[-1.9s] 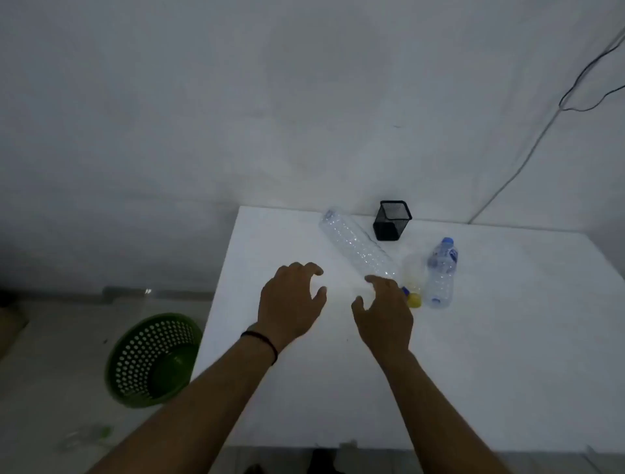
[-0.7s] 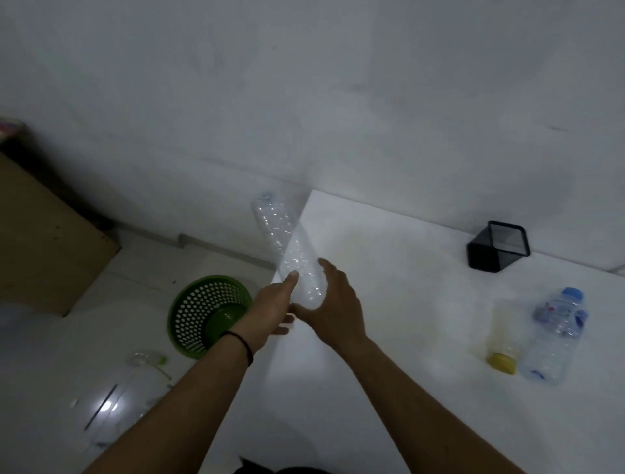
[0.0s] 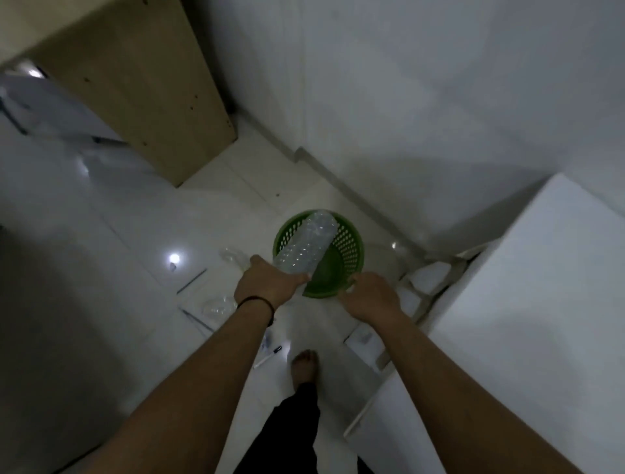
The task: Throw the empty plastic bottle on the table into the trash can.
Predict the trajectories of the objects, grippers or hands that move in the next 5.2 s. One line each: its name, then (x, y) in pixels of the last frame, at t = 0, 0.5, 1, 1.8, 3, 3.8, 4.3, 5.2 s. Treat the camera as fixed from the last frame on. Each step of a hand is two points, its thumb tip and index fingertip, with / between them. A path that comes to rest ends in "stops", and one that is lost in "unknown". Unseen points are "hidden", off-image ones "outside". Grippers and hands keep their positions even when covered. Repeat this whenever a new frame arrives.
large clear bottle with dark blue cap: (307, 244) (309, 269) (321, 264) stops
small clear bottle with yellow cap: outside outside outside outside (539, 278) (304, 227) (306, 234) (407, 291)
left hand: (316, 272)/(267, 266) (302, 271)/(288, 259) (361, 265)/(355, 256) outside (504, 279)/(466, 260) (303, 243)/(294, 226) (306, 255)/(299, 233) (543, 318)/(537, 300)
right hand: (337, 290)/(344, 298) (338, 284)/(342, 293) (392, 261)/(389, 259) outside (535, 340)/(529, 313) (344, 261)/(344, 258) (337, 263)/(336, 262) (587, 322)/(584, 303)

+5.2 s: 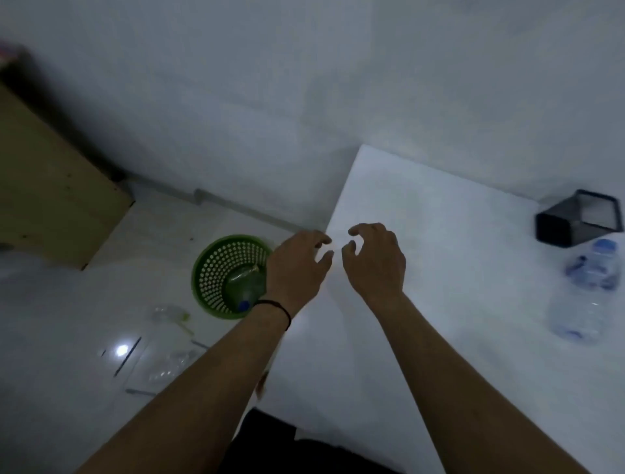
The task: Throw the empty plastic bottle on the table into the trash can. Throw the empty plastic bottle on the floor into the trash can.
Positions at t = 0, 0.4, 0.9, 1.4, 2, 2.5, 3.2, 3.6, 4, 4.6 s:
water bottle with blue label and cap: (587, 291) (587, 291) (619, 298) (466, 234) (178, 250) (196, 276) (198, 278) (200, 292) hidden hidden
left hand: (339, 252)/(334, 242) (517, 274)/(514, 265) (582, 299)/(558, 287) (488, 242)/(452, 223) (195, 255)/(165, 247) (208, 275)/(184, 278) (207, 289)/(195, 289) (200, 307)/(195, 303) (186, 354)/(178, 350) outside
right hand: (361, 243)/(360, 232) (559, 286)/(568, 276) (581, 320)/(621, 338) (438, 286)/(471, 263) (239, 268)/(239, 266) (242, 276)/(245, 270) (235, 292)/(236, 286) (225, 301)/(228, 298) (208, 344)/(209, 339) (197, 473)/(191, 452)

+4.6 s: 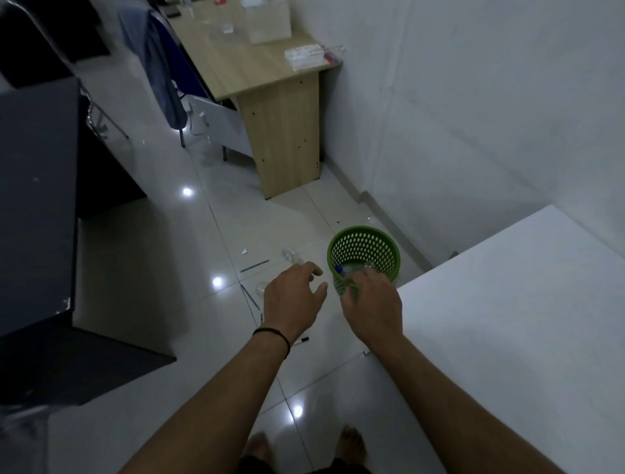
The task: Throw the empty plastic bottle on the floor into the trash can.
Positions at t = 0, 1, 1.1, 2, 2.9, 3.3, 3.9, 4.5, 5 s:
crushed bottle with pale blue cap: (293, 328) (293, 328) (293, 328) (293, 328) (295, 298) (314, 271) (357, 276) hidden hidden
clear capless bottle: (262, 289) (262, 289) (262, 289) (262, 289) (262, 289) (262, 289) (262, 289) (262, 289) (273, 294)
left hand: (324, 282)/(317, 272) (228, 311)/(228, 302) (237, 307)/(235, 299) (277, 325)/(279, 321) (288, 299)/(290, 293) (306, 275)/(299, 258) (327, 284)/(334, 269) (288, 297)/(288, 286) (273, 302)/(275, 286)
right hand: (346, 289)/(346, 280) (264, 325)/(265, 317) (268, 318)/(270, 311) (302, 316)/(301, 312) (296, 302)/(297, 288) (312, 272)/(321, 266) (350, 279)/(357, 276) (302, 289)/(302, 284) (292, 295)/(292, 288)

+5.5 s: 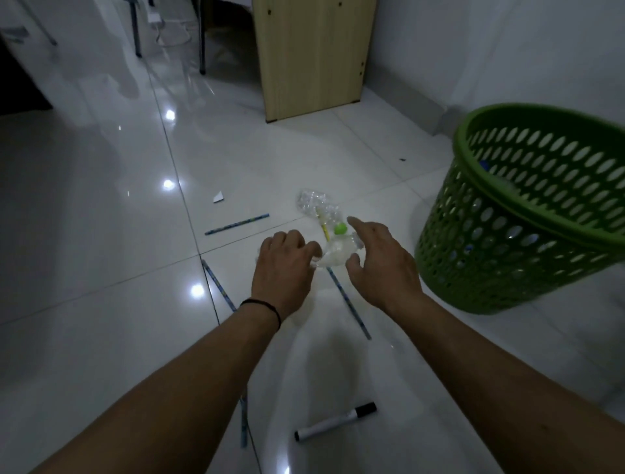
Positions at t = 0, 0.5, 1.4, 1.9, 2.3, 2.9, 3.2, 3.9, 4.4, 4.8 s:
clear capless bottle: (314, 254) (409, 154) (568, 222) stops
small clear bottle with green cap: (320, 209) (320, 209) (320, 209) (320, 209) (320, 209) (321, 189) (322, 177) (542, 80) (554, 199) hidden
left hand: (310, 264)/(315, 253) (381, 170)/(370, 131) (440, 197)/(432, 195) (327, 220)/(321, 212) (319, 225)/(312, 217) (306, 212)/(299, 192) (309, 205)/(296, 153) (561, 106)/(522, 60) (529, 180)/(522, 134) (405, 232)/(397, 221)
right hand: (350, 254)/(351, 221) (451, 158)/(467, 154) (481, 204)/(488, 197) (370, 217)/(373, 211) (337, 227)/(344, 221) (337, 207)/(345, 203) (328, 195)/(337, 182) (588, 198)/(588, 202) (590, 229)/(589, 232) (459, 249)/(466, 246)

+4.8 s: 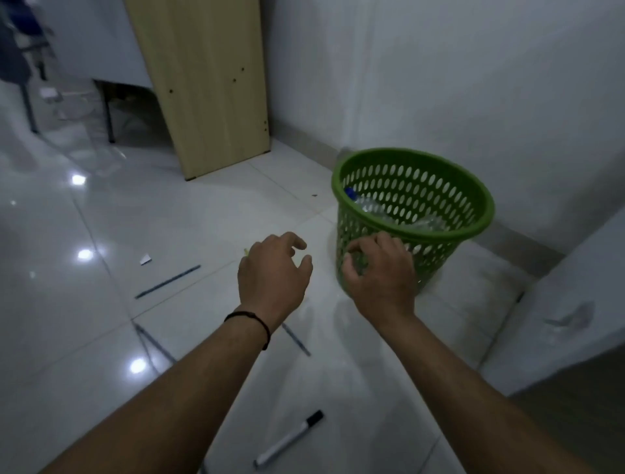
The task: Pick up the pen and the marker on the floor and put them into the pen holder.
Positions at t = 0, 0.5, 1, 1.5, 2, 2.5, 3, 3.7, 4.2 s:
yellow pencil: (259, 265) (259, 265) (259, 265) (259, 265) (259, 265) (243, 257) (173, 271) (180, 280) (203, 286)
blue-green patterned pencil: (206, 451) (206, 451) (202, 379) (160, 332) (189, 319) (173, 322) (158, 355) (169, 349) (177, 322)
blue patterned pencil: (155, 344) (155, 344) (155, 344) (155, 344) (183, 310) (165, 310) (137, 330) (151, 322) (173, 287)
blue patterned pencil: (296, 339) (296, 339) (296, 339) (295, 319) (267, 263) (257, 252) (186, 270) (200, 281) (214, 292)
dark blue patterned pencil: (168, 281) (168, 281) (168, 281) (168, 281) (168, 281) (168, 281) (168, 281) (184, 283) (205, 291)
left hand: (310, 253)/(304, 245) (211, 354)/(200, 354) (199, 394)/(193, 397) (176, 335)/(155, 346) (185, 335)/(180, 341) (171, 323)/(175, 341) (151, 335)/(166, 336) (162, 325)/(179, 330) (186, 281)/(200, 292)
right hand: (351, 258)/(355, 255) (276, 323)/(280, 317) (271, 327)/(278, 316) (276, 311)/(282, 311) (265, 273)/(269, 267) (253, 265)/(260, 262) (185, 272)/(191, 269) (191, 287)/(200, 293) (208, 306)/(214, 309)

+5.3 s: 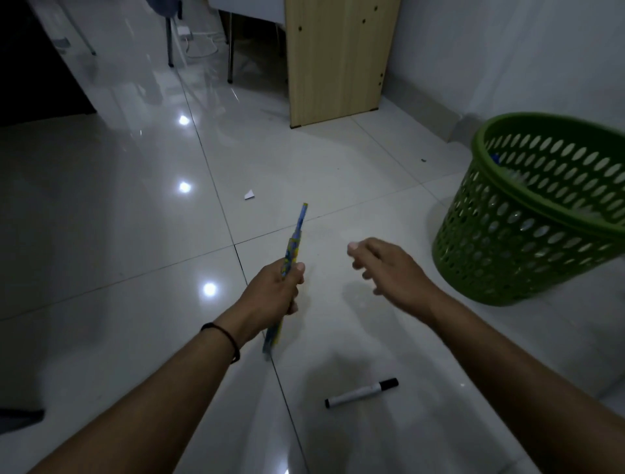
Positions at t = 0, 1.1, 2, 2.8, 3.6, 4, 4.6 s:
white marker with black cap: (361, 393) (361, 393) (351, 310) (315, 299) (334, 310) (319, 290) (280, 264)
yellow pencil: (287, 279) (310, 275) (285, 317) (292, 318) (308, 295) (315, 284) hidden
blue-green patterned pencil: (284, 281) (307, 275) (284, 318) (289, 324) (329, 301) (312, 284) (279, 277)
left hand: (305, 261)/(297, 285) (322, 276)/(298, 295) (323, 282)/(312, 298) (334, 313)/(316, 317) (343, 329)/(325, 326) (333, 296)/(313, 307) (301, 231)/(288, 250)
right hand: (351, 239)/(347, 256) (369, 217)/(355, 234) (348, 285)/(346, 299) (336, 271)/(327, 270) (312, 253)/(296, 264) (349, 243)/(332, 256) (297, 333)/(290, 328)

